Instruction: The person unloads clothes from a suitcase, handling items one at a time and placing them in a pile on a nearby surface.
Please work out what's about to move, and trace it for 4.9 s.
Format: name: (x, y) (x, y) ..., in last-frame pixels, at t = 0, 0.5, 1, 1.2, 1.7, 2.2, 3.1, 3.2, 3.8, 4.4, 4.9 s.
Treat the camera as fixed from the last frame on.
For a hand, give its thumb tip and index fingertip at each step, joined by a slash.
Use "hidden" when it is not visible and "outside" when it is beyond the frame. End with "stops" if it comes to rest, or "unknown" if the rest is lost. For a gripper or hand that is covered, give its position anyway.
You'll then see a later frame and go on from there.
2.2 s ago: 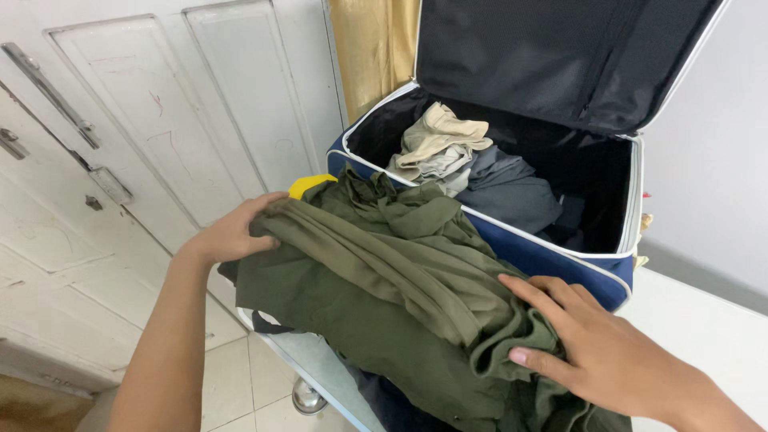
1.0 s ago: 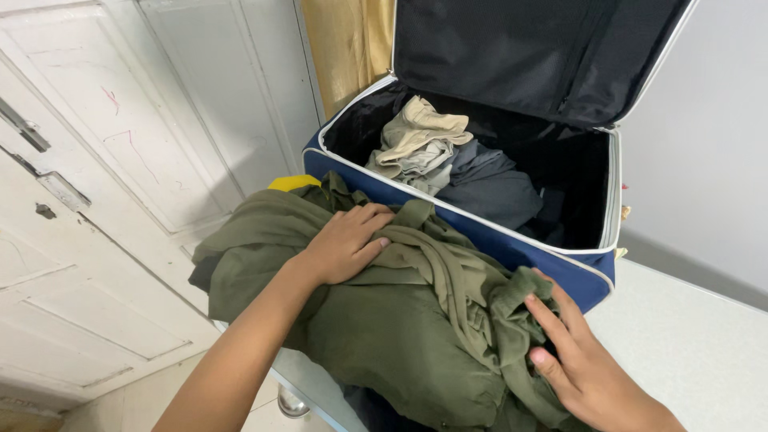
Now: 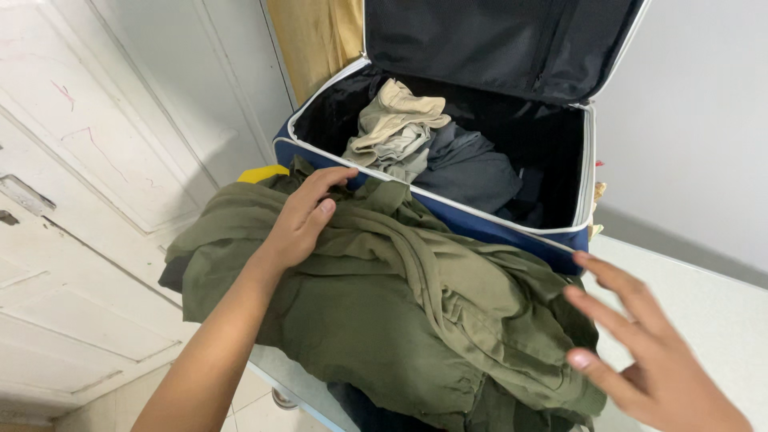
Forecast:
olive green trousers: (402, 246) (400, 254) (388, 255) stops
blue-gray trousers: (470, 172) (470, 172) (470, 172) (470, 172) (453, 163) (457, 156) (516, 97) (437, 99) (376, 287) (357, 270) (312, 275)
left hand: (334, 203)/(352, 172) (381, 251)/(395, 219) (374, 246)/(387, 215) (367, 248)/(382, 214) (364, 245)/(380, 212) (416, 155)/(416, 128) (310, 23)/outside (229, 8)/outside (325, 283)/(367, 228) (297, 116)/(291, 91) (224, 227)/(216, 216)
right hand: (566, 352)/(559, 291) (513, 368)/(490, 313) (452, 154)/(461, 151) (445, 158)/(443, 124) (473, 187)/(467, 184) (474, 177)/(471, 170) (707, 67)/(737, 14) (634, 134)/(639, 75) (415, 331)/(382, 264) (438, 336)/(399, 276) (458, 295)/(381, 237)

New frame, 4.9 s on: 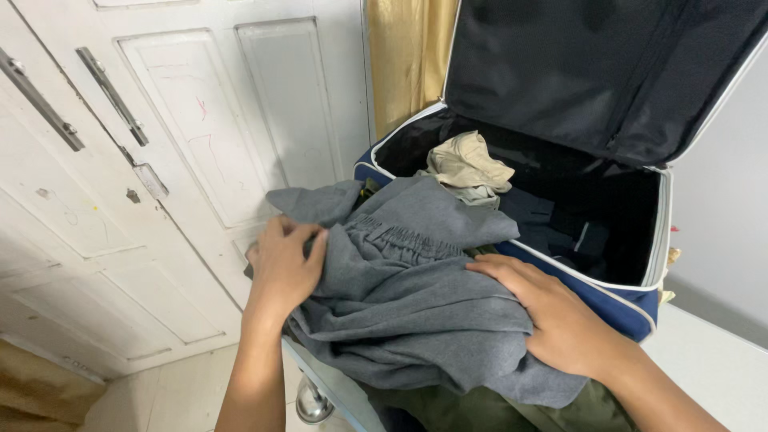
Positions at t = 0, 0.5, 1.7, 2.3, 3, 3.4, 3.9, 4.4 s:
blue-gray trousers: (414, 288) (421, 286) (439, 294) (473, 296) (460, 261) stops
beige trousers: (468, 162) (468, 162) (468, 162) (468, 162) (466, 152) (474, 161) (516, 121) (650, 148)
left hand: (324, 234)/(317, 223) (432, 247)/(420, 238) (439, 243)/(410, 241) (489, 275)/(463, 250) (486, 243)/(475, 243) (464, 197)/(454, 187) (481, 199)/(455, 149) (511, 218)/(517, 124)
right hand: (531, 332)/(466, 265) (532, 329)/(475, 254) (567, 385)/(561, 324) (565, 406)/(563, 341) (468, 201)/(467, 168) (479, 204)/(474, 196) (632, 36)/(610, 26) outside

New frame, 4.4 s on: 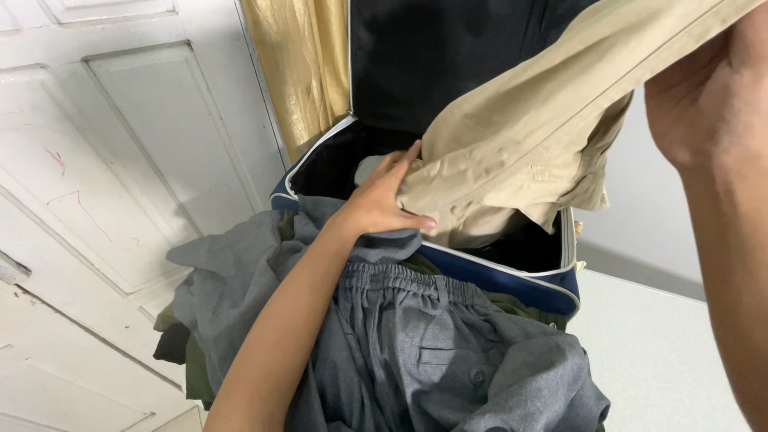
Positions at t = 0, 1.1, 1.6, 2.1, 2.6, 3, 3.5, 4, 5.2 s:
blue-gray trousers: (408, 348) (408, 348) (408, 348) (396, 422) (402, 408) (400, 414) (409, 410) stops
beige trousers: (528, 144) (265, 286) (257, 318) (294, 296) (299, 302) (304, 311) (307, 311) (182, 321) (182, 321)
pale gray-green trousers: (370, 168) (370, 168) (370, 168) (370, 168) (370, 168) (370, 168) (370, 168) (328, 194) (311, 180)
left hand: (427, 225)/(414, 134) (179, 210)/(162, 188) (232, 322)/(197, 255) (270, 311)/(239, 264) (245, 305)/(239, 268) (334, 237)/(305, 190) (341, 249)/(317, 247) (331, 188)/(312, 156) (289, 145)/(276, 134)
right hand: (743, 9)/outside (367, 312)/(345, 275) (362, 319)/(321, 264) outside (455, 333)/(420, 298) (459, 343)/(424, 313) (424, 319)/(391, 266) (426, 317)/(397, 270) (421, 320)/(400, 270)

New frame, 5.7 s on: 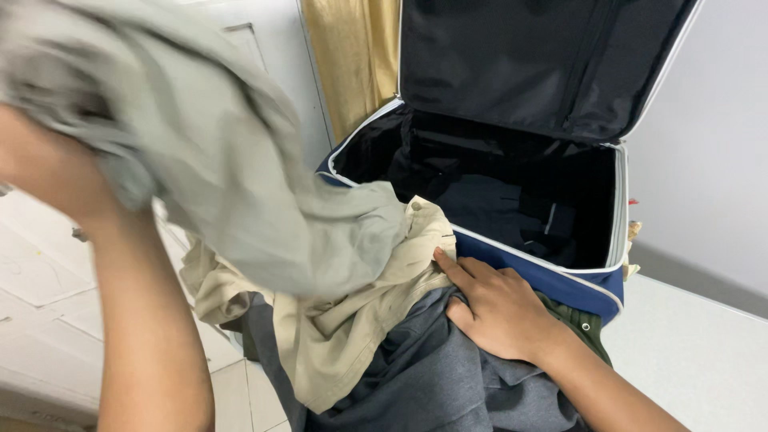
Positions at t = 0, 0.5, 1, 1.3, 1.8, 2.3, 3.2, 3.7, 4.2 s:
pale gray-green trousers: (216, 156) (318, 252) (351, 194) (373, 255) stops
left hand: (92, 133)/(106, 112) (312, 195)/(308, 162) (362, 175)/(354, 115) (465, 279)/(447, 234) (456, 284)/(446, 239) (459, 265)/(446, 200) (475, 281)/(463, 226) (494, 205)/(486, 181) (457, 262)/(497, 219)
right hand: (457, 300)/(439, 252) (456, 304)/(452, 250) (466, 311)/(457, 264) (479, 304)/(493, 297) (499, 318)/(537, 226) (522, 334)/(508, 264) (575, 205)/(568, 188) (538, 237)/(537, 198) (563, 272)/(535, 242)

